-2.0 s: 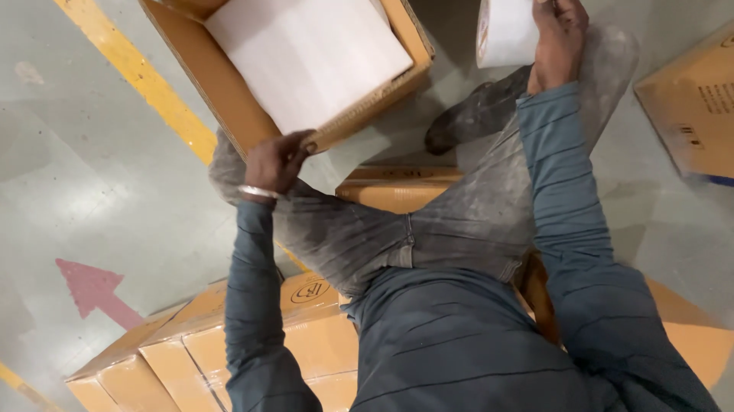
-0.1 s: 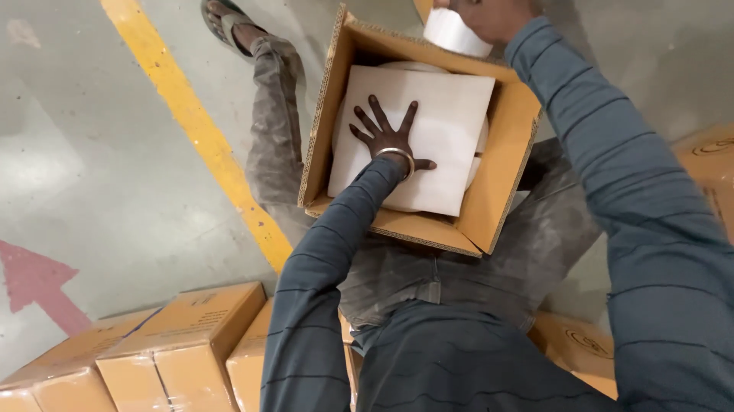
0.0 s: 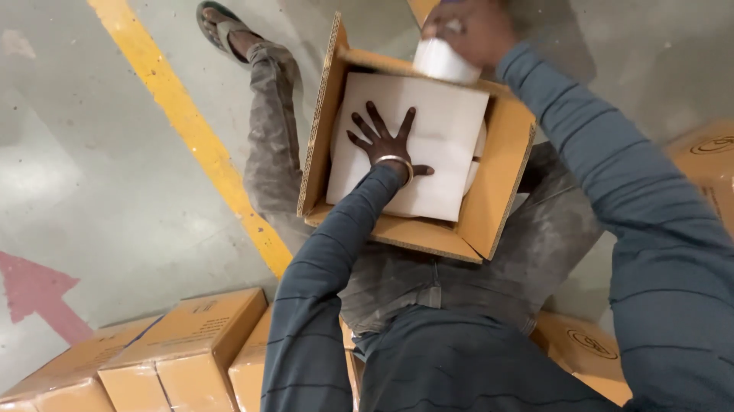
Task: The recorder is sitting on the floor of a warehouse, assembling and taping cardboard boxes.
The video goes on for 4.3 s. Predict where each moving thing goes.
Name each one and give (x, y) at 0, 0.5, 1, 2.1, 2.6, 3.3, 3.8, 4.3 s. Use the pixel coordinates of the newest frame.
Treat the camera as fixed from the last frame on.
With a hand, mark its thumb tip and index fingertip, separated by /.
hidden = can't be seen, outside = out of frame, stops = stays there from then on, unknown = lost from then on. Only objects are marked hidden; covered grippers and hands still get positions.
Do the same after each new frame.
brown cardboard box: (413, 147) (410, 152) (411, 144) (412, 139) (413, 137) (428, 145) (419, 151) (389, 150)
roll of clear packing tape: (447, 59) (433, 86) (432, 92) (428, 85) (454, 110) (454, 156) (438, 142) (478, 173)
left hand: (434, 172)/(411, 106) (427, 173)/(393, 119) (393, 251)/(371, 213) (408, 149)/(383, 96) (409, 141)/(393, 92) (408, 117)/(389, 101) stops
right hand: (433, 29)/(432, 22) (399, 114)/(399, 106) (406, 122)/(398, 113) (391, 110)/(393, 103) (425, 142)/(417, 129) (440, 179)/(419, 173) (441, 153)/(433, 147) (476, 178)/(477, 174)

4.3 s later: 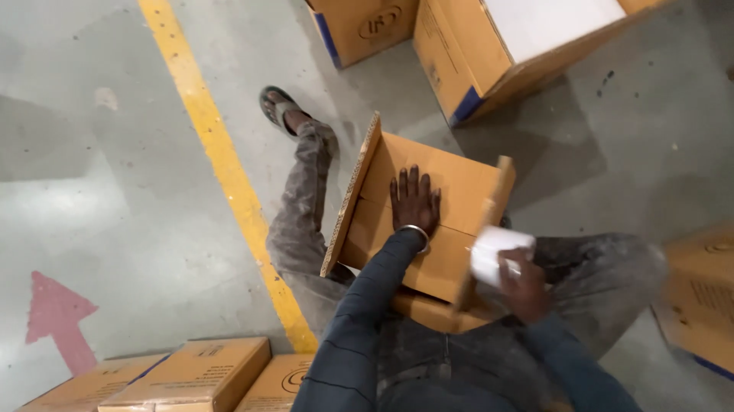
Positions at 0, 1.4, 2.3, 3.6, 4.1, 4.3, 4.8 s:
brown cardboard box: (419, 223) (436, 206) (436, 196) (420, 192) (416, 189) (410, 186) (408, 186)
roll of clear packing tape: (502, 256) (468, 235) (580, 198) (547, 170) (526, 178) (508, 211) (489, 160)
left hand: (436, 195)/(425, 177) (442, 210)/(416, 174) (443, 193)/(423, 163) (437, 194)/(434, 163) (437, 201)/(437, 168) (433, 200)/(438, 168) (445, 198)/(426, 165)
right hand: (500, 261)/(501, 256) (436, 245)/(436, 233) (614, 195)/(611, 206) (548, 158)/(552, 160) (521, 166)/(523, 163) (508, 185)/(511, 186) (463, 193)/(457, 184)

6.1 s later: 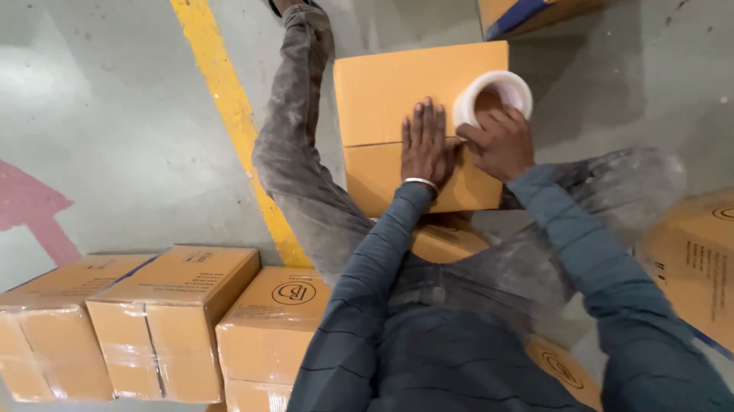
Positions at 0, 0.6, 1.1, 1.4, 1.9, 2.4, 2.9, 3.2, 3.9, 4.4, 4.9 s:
brown cardboard box: (422, 129) (444, 165) (452, 170) (446, 165) (444, 165) (445, 158) (476, 145) (486, 135) (485, 121) (530, 141) (530, 141)
roll of clear packing tape: (493, 105) (476, 111) (479, 124) (474, 117) (476, 118) (522, 115) (552, 170) (548, 181) (573, 159) (488, 147) (460, 186)
left hand: (457, 139)/(439, 104) (433, 145)/(417, 115) (430, 153)/(418, 122) (434, 150)/(421, 119) (441, 155)/(429, 120) (443, 163)/(436, 121) (445, 149)/(445, 80) (439, 168)/(450, 82) (447, 155)/(445, 83) (486, 146)/(488, 121) (452, 46)/(442, 46)
right hand: (475, 135)/(469, 128) (456, 148)/(445, 142) (457, 161)/(447, 152) (457, 154)/(448, 148) (458, 153)/(451, 144) (515, 125)/(515, 123) (553, 164)/(551, 164) (538, 178)/(541, 174) (562, 166)/(562, 162) (495, 148)/(493, 127) (453, 205)/(488, 158)

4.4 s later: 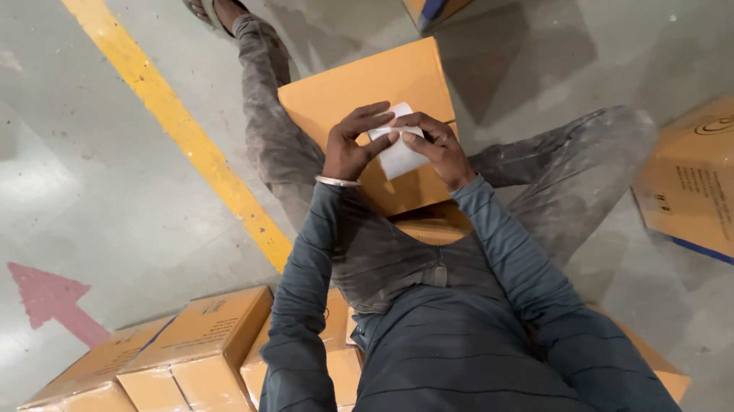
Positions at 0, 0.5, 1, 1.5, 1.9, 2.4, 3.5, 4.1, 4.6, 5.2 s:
brown cardboard box: (373, 126) (373, 126) (373, 126) (383, 146) (377, 142) (356, 122) (345, 56) (350, 53) (350, 73) (349, 74)
roll of clear packing tape: (399, 141) (393, 183) (392, 179) (388, 180) (387, 182) (367, 143) (399, 145) (407, 149) (410, 163) (410, 160)
left hand: (395, 141)/(391, 116) (349, 53)/(343, 56) (357, 57)/(356, 66) (351, 79)/(327, 54) (380, 69)/(367, 93) (323, 33)/(320, 57) (366, 137)/(310, 82) (376, 133)/(317, 81) outside/(292, 0) (417, 130)/(388, 94)
right hand: (405, 139)/(399, 120) (384, 205)/(403, 151) (381, 196)/(394, 167) (380, 203)/(402, 157) (387, 201)/(392, 171) (377, 161)/(377, 131) (386, 136)/(401, 136) (399, 163)/(405, 156) (400, 158)/(409, 153) (396, 154)/(400, 151)

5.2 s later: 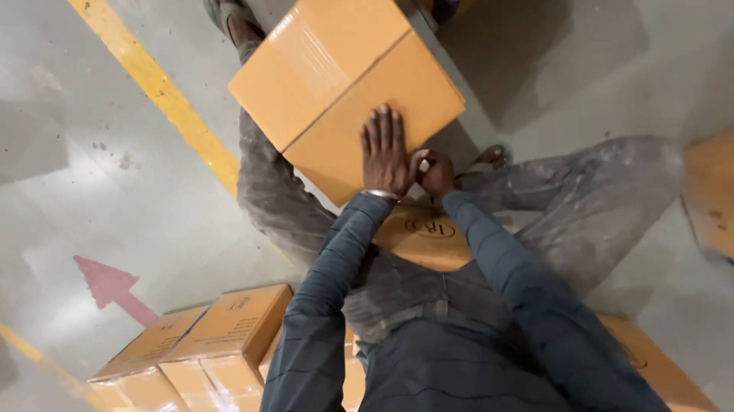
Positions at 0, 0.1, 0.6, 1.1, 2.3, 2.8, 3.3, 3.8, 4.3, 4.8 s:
brown cardboard box: (347, 94) (341, 88) (337, 65) (337, 65) (353, 64) (362, 84) (391, 137) (398, 137) stops
roll of clear packing tape: (422, 172) (418, 159) hidden hidden (413, 143) (564, 69) (401, 155) (353, 152) (375, 141) (373, 140)
left hand: (423, 150)/(392, 112) (421, 171)/(408, 135) (417, 134)/(414, 120) (424, 134)/(421, 135) (420, 92)/(389, 47) (422, 146)/(407, 89) (379, 168)/(364, 126) (317, 124)/(319, 118) (311, 105)/(321, 106) (314, 110)/(329, 110)
right hand: (407, 165)/(412, 161) (407, 159)/(412, 152) (408, 149)/(413, 131) (416, 138)/(415, 129) (431, 132)/(440, 124) (560, 73)/(589, 57) (407, 152)/(397, 135) (343, 166)/(320, 108) (342, 146)/(340, 135) (329, 130)/(335, 124)

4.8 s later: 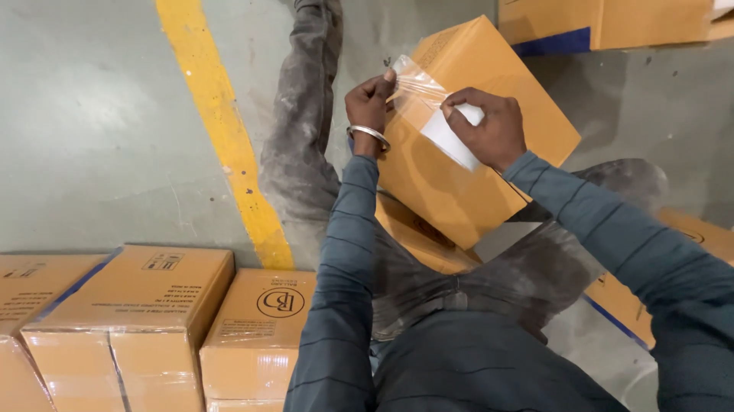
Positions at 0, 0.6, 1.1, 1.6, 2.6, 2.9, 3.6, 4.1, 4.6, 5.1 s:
brown cardboard box: (470, 135) (460, 132) (461, 132) (456, 147) (428, 134) (421, 132) (458, 151) (447, 145) (418, 114) (398, 103)
roll of clear packing tape: (455, 135) (441, 132) (444, 133) (430, 149) (493, 217) (472, 212) (463, 213) (450, 204) (425, 188) (425, 196)
left hand: (389, 74)/(393, 79) (393, 96)/(381, 95) (412, 76)/(413, 68) (416, 65)/(399, 50) (397, 20)/(368, 22) (387, 18)/(356, 52) (499, 180)/(495, 136) (496, 173)/(501, 134) (465, 190)/(469, 178) (450, 180)/(445, 170)
right hand: (446, 110)/(449, 106) (435, 111)/(434, 110) (437, 112)/(437, 109) (418, 123)/(421, 113) (483, 212)/(498, 189) (461, 214)/(473, 184) (452, 200)/(472, 170) (441, 199)/(456, 187) (429, 158)/(421, 163) (436, 168)/(437, 155)

